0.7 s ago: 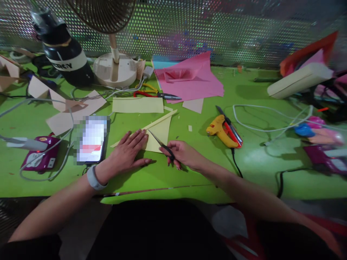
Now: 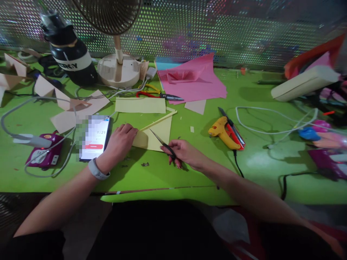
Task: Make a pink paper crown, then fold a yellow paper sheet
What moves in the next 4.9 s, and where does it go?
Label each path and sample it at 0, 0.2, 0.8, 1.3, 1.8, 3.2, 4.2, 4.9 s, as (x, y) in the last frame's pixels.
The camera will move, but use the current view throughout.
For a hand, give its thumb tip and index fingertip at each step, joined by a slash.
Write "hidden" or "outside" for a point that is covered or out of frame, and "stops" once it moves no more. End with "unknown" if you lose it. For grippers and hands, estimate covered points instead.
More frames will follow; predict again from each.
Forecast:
black scissors: (169, 149) (168, 148) (168, 147) (169, 147) (170, 147) (195, 147) stops
left hand: (133, 134)/(136, 133) (132, 136)/(136, 132) (132, 136)/(136, 133) (132, 136)/(137, 134) (132, 136)/(136, 133) (131, 135)/(140, 132) (145, 142)/(143, 140) (142, 147)/(151, 142)
right hand: (159, 149)/(165, 152) (159, 149)/(165, 152) (159, 148)/(167, 151) (161, 147)/(165, 150) (162, 148)/(167, 151) (157, 157)/(154, 150) (155, 149)/(148, 141) (156, 148)/(149, 141)

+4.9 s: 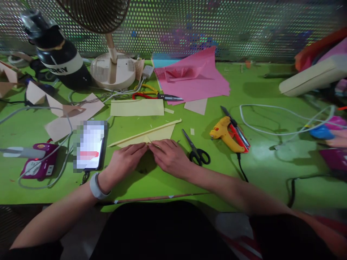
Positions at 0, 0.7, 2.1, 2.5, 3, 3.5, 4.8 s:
left hand: (140, 153)/(149, 148) (140, 152)/(147, 147) (139, 152)/(146, 146) (139, 152)/(147, 146) (142, 154)/(148, 149) (144, 164)/(145, 147) (145, 169)/(144, 148)
right hand: (154, 154)/(147, 146) (153, 154)/(148, 147) (153, 154)/(150, 146) (153, 154)/(150, 146) (150, 157)/(149, 146) (153, 157)/(151, 146) (151, 150)/(160, 150)

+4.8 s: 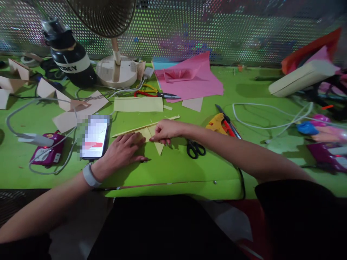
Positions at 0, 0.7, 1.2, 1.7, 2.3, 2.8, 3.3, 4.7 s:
black scissors: (192, 144) (192, 144) (192, 144) (192, 144) (192, 144) (203, 135) stops
left hand: (145, 159)/(145, 141) (149, 142)/(145, 150) (147, 145)/(137, 153) (131, 135)/(130, 139) (150, 149)/(149, 134) (150, 154)/(152, 136) (148, 152)/(151, 136) (151, 154)/(153, 139)
right hand: (151, 142)/(159, 142) (151, 143)/(159, 142) (151, 143)/(160, 143) (145, 140)/(152, 142) (154, 147)/(150, 141) (187, 142)/(180, 137) (158, 144)/(150, 138) (157, 142)/(158, 140)

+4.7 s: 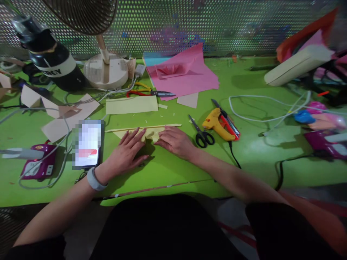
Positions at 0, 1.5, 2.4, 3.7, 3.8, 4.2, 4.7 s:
left hand: (148, 157)/(149, 142) (142, 151)/(147, 144) (148, 157)/(149, 143) (149, 157)/(149, 143) (149, 157)/(149, 143) (148, 158)/(148, 143) (145, 155)/(146, 144)
right hand: (154, 145)/(155, 142) (149, 135)/(150, 136) (148, 135)/(149, 133) (150, 133)/(147, 133) (151, 135)/(147, 134) (153, 161)/(149, 143) (152, 161)/(150, 142)

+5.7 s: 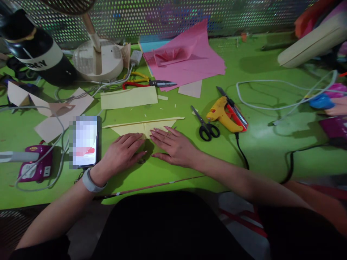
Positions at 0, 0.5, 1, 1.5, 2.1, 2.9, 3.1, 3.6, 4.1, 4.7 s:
left hand: (145, 152)/(147, 140) (147, 152)/(148, 138) (147, 152)/(148, 138) (146, 152)/(147, 139) (148, 154)/(149, 138) (149, 151)/(150, 138) (148, 151)/(149, 138) (148, 152)/(147, 138) (148, 152)/(148, 139) (147, 142)/(143, 135)
right hand: (152, 156)/(148, 139) (153, 156)/(148, 138) (154, 155)/(148, 139) (155, 155)/(149, 139) (154, 155)/(149, 138) (154, 158)/(150, 134) (158, 156)/(156, 133) (150, 140)/(158, 143) (155, 140)/(166, 140) (153, 140)/(164, 139)

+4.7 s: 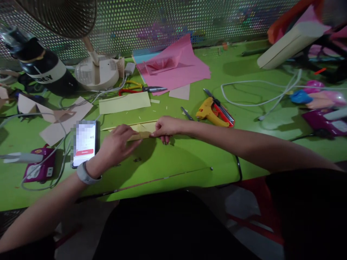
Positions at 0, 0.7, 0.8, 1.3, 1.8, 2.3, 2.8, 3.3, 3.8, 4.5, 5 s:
left hand: (140, 141)/(138, 135) (145, 142)/(134, 147) (143, 141)/(132, 146) (148, 148)/(145, 133) (148, 151)/(143, 135) (146, 147)/(142, 125) (144, 137)/(144, 131) (138, 133)/(141, 133) (138, 137)/(143, 133) (147, 145)/(150, 134) (157, 152)/(151, 132)
right hand: (147, 139)/(157, 138) (146, 140)/(158, 138) (146, 140)/(158, 138) (149, 138)/(156, 139) (143, 125)/(144, 126) (145, 123)/(145, 126) (154, 138)/(153, 133) (154, 135)/(153, 134) (153, 133)/(152, 132) (153, 127)/(153, 129) (154, 126)/(153, 129)

